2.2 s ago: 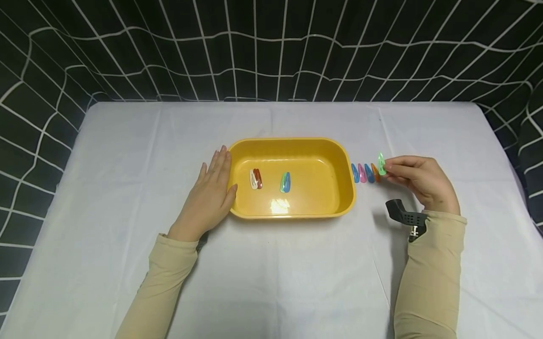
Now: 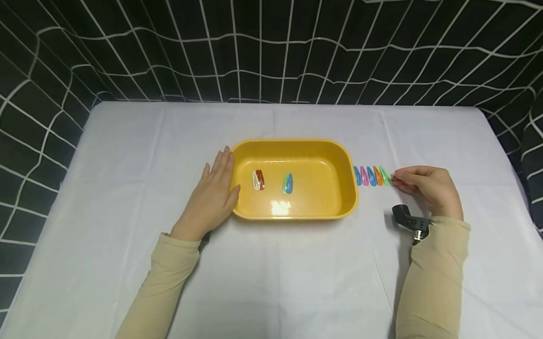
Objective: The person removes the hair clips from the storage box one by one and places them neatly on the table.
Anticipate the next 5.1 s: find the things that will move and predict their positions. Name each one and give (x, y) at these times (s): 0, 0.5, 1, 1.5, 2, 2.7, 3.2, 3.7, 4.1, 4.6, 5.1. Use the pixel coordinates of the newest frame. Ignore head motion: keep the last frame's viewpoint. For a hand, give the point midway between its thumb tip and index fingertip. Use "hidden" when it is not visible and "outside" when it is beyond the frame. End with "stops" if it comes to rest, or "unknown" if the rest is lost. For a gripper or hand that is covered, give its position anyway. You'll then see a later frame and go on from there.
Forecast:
right hand: (396, 173) (394, 163) (365, 160) (333, 159) (311, 164) (304, 175) (302, 180) stops

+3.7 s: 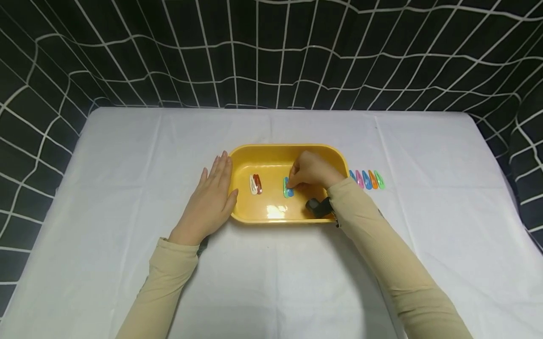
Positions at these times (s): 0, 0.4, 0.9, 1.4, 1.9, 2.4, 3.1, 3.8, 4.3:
blue hair clip: (289, 187) (290, 188) (292, 189) (291, 188) (294, 180) (302, 177) (322, 175) (328, 175) (335, 173)
right hand: (302, 185) (301, 185) (302, 185) (302, 184) (303, 178) (311, 174) (328, 173) (334, 172) (341, 172)

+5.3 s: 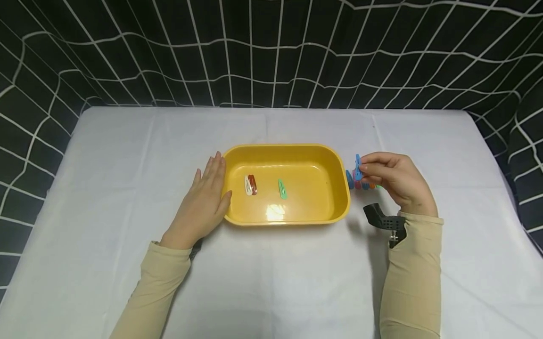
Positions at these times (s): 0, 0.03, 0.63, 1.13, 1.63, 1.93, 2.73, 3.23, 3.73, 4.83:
blue hair clip: (357, 168) (359, 167) (375, 166) (385, 169) (386, 178) stops
right hand: (362, 166) (363, 166) (377, 166) (388, 168) (390, 175) (387, 177) (386, 178) (387, 177) (393, 175) (391, 161)

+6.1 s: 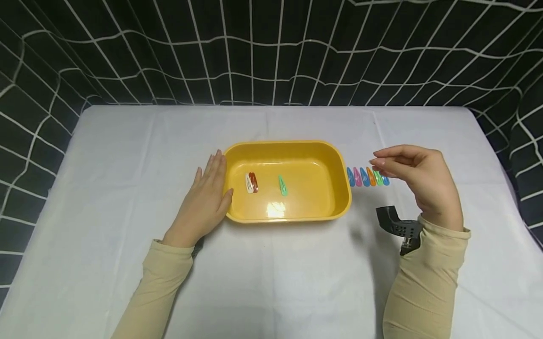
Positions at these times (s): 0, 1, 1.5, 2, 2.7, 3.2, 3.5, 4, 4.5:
mint green hair clip: (283, 186) (283, 186) (283, 186) (283, 186) (283, 186) (285, 188) (287, 189) (286, 190) (293, 180)
right hand: (378, 160) (322, 162) (298, 171) (297, 176) (296, 184) (297, 186) (298, 187) (298, 187) (303, 179)

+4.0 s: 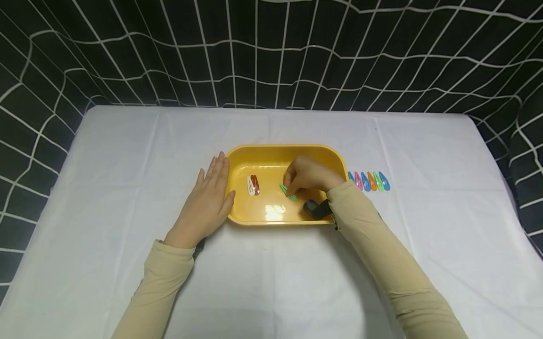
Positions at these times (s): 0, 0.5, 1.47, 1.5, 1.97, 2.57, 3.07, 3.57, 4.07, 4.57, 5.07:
mint green hair clip: (288, 193) (295, 184) (315, 182) (315, 182) (321, 182) (332, 178) (341, 175) (349, 174) (358, 173) (370, 171) (381, 173)
right hand: (299, 190) (304, 182) (324, 182) (324, 182) (330, 182) (340, 179) (347, 176) (355, 174) (363, 173) (373, 172) (385, 172)

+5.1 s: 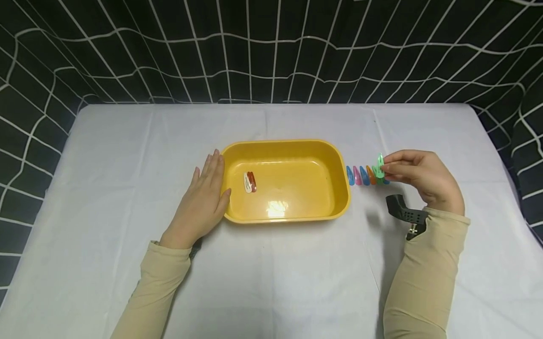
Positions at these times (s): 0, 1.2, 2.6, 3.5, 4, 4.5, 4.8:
mint green hair clip: (380, 167) (390, 175) stops
right hand: (384, 166) (391, 173) (393, 174) (398, 173) (397, 167) (392, 160) (387, 157)

